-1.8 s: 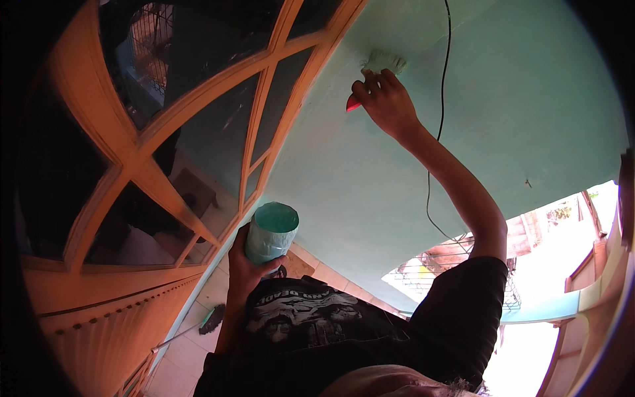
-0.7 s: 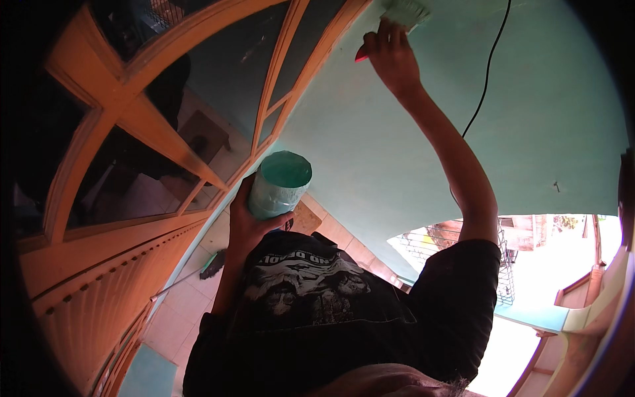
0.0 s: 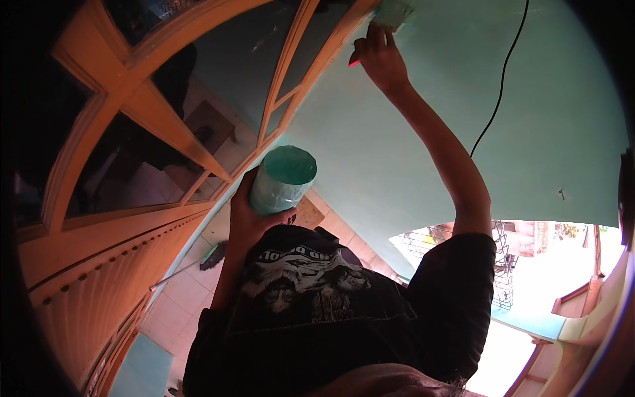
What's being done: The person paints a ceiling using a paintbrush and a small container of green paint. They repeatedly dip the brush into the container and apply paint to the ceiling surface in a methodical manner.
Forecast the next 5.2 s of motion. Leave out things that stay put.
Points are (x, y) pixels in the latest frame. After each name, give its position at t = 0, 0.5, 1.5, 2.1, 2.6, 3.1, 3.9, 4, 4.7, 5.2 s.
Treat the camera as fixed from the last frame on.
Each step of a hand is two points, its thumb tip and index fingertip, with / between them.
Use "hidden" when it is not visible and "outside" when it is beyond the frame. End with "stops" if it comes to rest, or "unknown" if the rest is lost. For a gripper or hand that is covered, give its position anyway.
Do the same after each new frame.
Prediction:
paintbrush with red-tipped wooden handle: (385, 24) (393, 37) (403, 37) (369, 61) (414, 3) outside (408, 56) (391, 68) (382, 33) (381, 41)
small plastic container of green paint: (284, 180) (271, 186) (278, 183) (290, 177) (298, 175) (284, 183) (273, 191) (277, 189) (294, 188) (281, 192)
left hand: (293, 213)/(268, 169) (285, 218)/(256, 177) (289, 217)/(262, 174) (298, 212)/(272, 164) (306, 210)/(283, 162) (296, 218)/(268, 171) (287, 226)/(257, 181) (290, 225)/(262, 178) (302, 224)/(276, 174) (293, 226)/(263, 179)
right hand: (364, 50)/(374, 45) (390, 33)/(396, 31) (399, 30)/(406, 29) (362, 77)/(357, 70) (393, 20)/(396, 15) (435, 5)/outside (394, 76)/(387, 66) (379, 88)/(373, 80) (366, 51)/(366, 47) (374, 63)/(365, 53)

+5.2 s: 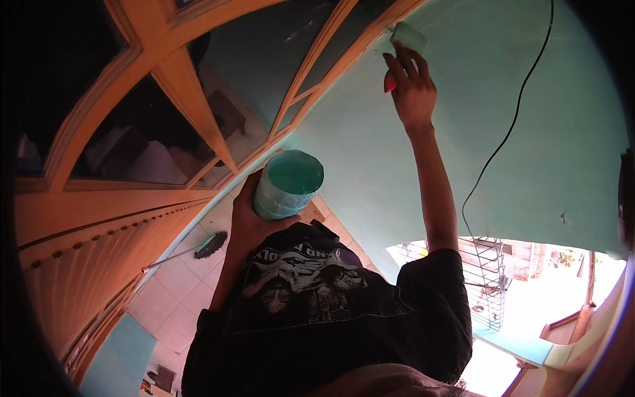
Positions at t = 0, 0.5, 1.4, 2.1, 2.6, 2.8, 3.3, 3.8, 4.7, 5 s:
paintbrush with red-tipped wooden handle: (403, 48) (375, 89) (408, 109) (401, 126) (407, 135) (421, 150) (423, 159) (435, 165) (401, 201) (440, 198)
small plastic container of green paint: (289, 185) (303, 178) (304, 176) (305, 174) (321, 174) (321, 176) (329, 174) (333, 175) (320, 166) (334, 169)
left hand: (298, 220)/(272, 170) (311, 215)/(290, 167) (312, 213)/(296, 162) (311, 210)/(300, 156) (322, 211)/(317, 155) (323, 213)/(318, 158) (329, 210)/(325, 156) (331, 209)/(329, 156) (321, 194)/(320, 146) (330, 203)/(331, 150)
right hand: (393, 69)/(386, 58) (371, 109)/(367, 100) (398, 119)/(403, 112) (388, 139)/(390, 130) (390, 151)/(391, 139) (405, 166)/(411, 156) (403, 173)/(409, 161) (414, 180)/(420, 170) (410, 217)/(406, 210) (441, 216)/(439, 208)

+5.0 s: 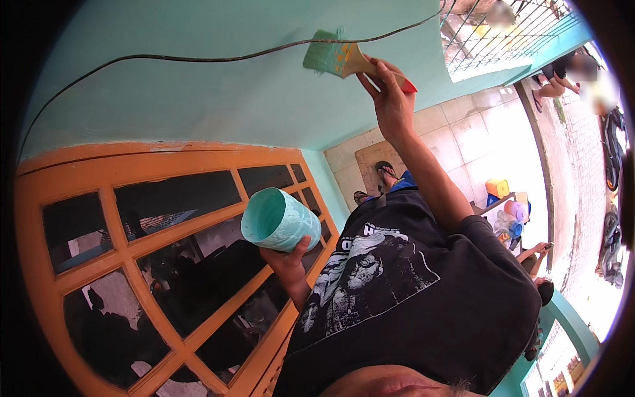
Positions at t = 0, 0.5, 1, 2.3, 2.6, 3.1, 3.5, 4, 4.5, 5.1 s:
paintbrush with red-tipped wooden handle: (354, 62) (318, 36) (334, 65) (398, 40) (420, 14) (434, 21) (401, 96) (359, 119) (366, 111) (378, 99)
left hand: (307, 237)/(265, 214) (310, 237)/(266, 219) (307, 238)/(263, 225) (309, 233)/(270, 213) (309, 232)/(269, 210) (304, 230)/(267, 208) (302, 226)/(266, 207) (305, 232)/(259, 222) (298, 238)/(255, 233) (294, 231)/(252, 220)
right hand: (381, 67)/(372, 61) (352, 46)/(340, 43) (352, 75)/(346, 69) (425, 52)/(416, 44) (439, 34)/(430, 26) (453, 37)/(446, 31) (421, 97)/(411, 94) (374, 111)/(366, 109) (382, 105)/(376, 104) (395, 93)/(389, 90)

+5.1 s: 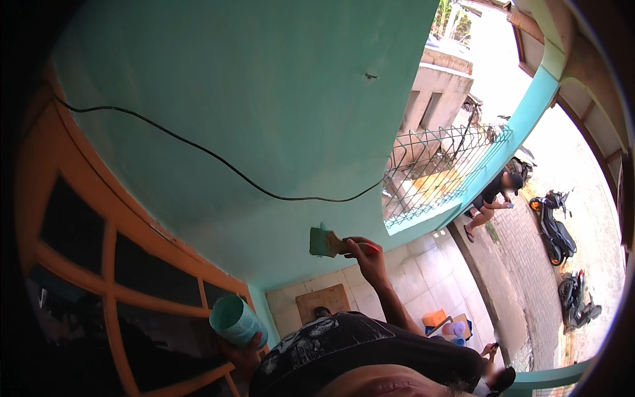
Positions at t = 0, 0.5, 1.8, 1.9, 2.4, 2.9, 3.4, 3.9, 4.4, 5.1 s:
paintbrush with red-tipped wooden handle: (336, 245) (334, 248) (339, 255) (340, 254) (334, 252) (333, 248) (320, 254) (301, 250) (282, 238) (269, 308)
small plastic container of green paint: (238, 322) (240, 318) (255, 315) (257, 313) (255, 314) (254, 315) (252, 323) (251, 333) (245, 334) (265, 332)
left hand: (259, 335)/(220, 320) (260, 332)/(219, 316) (276, 333)/(236, 314) (278, 331)/(238, 312) (276, 331)/(241, 312) (271, 322)/(248, 303) (278, 332)/(240, 318) (278, 342)/(238, 332) (270, 344)/(231, 336) (295, 351)/(246, 328)
right hand: (350, 242)/(344, 240) (348, 243)/(342, 241) (358, 248)/(350, 247) (359, 247)/(351, 246) (353, 246)/(346, 244) (354, 243)/(346, 242) (341, 247)/(336, 245) (321, 243)/(314, 241) (310, 225)/(294, 226) (284, 297)/(270, 284)

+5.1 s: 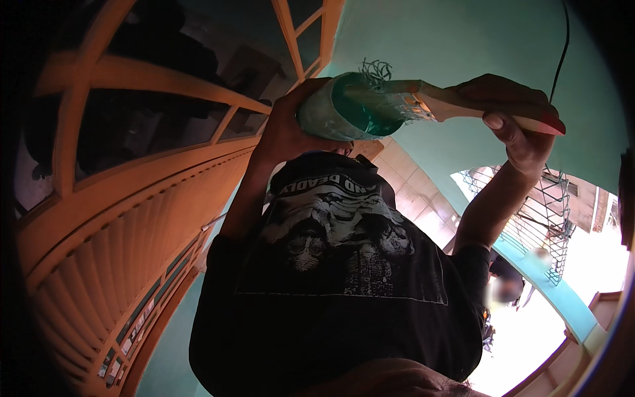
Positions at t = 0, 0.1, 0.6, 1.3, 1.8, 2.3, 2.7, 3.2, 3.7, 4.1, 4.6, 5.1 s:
paintbrush with red-tipped wooden handle: (437, 102) (430, 114) (405, 127) (395, 110) (446, 95) (455, 75) (461, 76) (465, 78) (457, 80) (447, 72) (446, 65) (445, 63)
small plastic container of green paint: (347, 107) (350, 113) (348, 125) (349, 113) (352, 99) (344, 83) (347, 81) (349, 80) (344, 84) (346, 73) (339, 71) (334, 68)
left hand: (345, 156)/(332, 82) (345, 158)/(337, 87) (342, 160)/(344, 91) (348, 151)/(344, 84) (354, 141)/(337, 77) (353, 127)/(325, 67) (357, 125)/(327, 65) (357, 124)/(330, 61) (348, 123)/(323, 65) (353, 108)/(332, 57) (348, 109)/(328, 58) (345, 106)/(324, 55)
right hand: (477, 122)/(477, 92) (455, 133)/(450, 106) (398, 151)/(391, 123) (395, 130)/(388, 101) (468, 117)/(463, 84) (510, 102)/(492, 71) (499, 101)/(491, 78) (502, 104)/(494, 83) (491, 103)/(487, 85) (477, 85)/(469, 72) (480, 80)/(471, 66) (479, 75)/(475, 64)

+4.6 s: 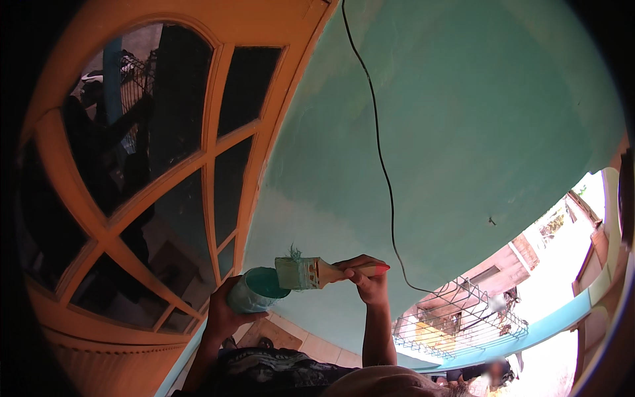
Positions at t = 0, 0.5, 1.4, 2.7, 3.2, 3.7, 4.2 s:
paintbrush with red-tipped wooden handle: (324, 273) (322, 273) (328, 267) (323, 268) (335, 261) (330, 249) (433, 73)
right hand: (347, 274)/(342, 266) (344, 273)/(342, 265) (357, 271)/(350, 260) (354, 268)/(348, 260) (368, 264)/(358, 256) (361, 256)/(348, 251) (465, 99)/(452, 89)

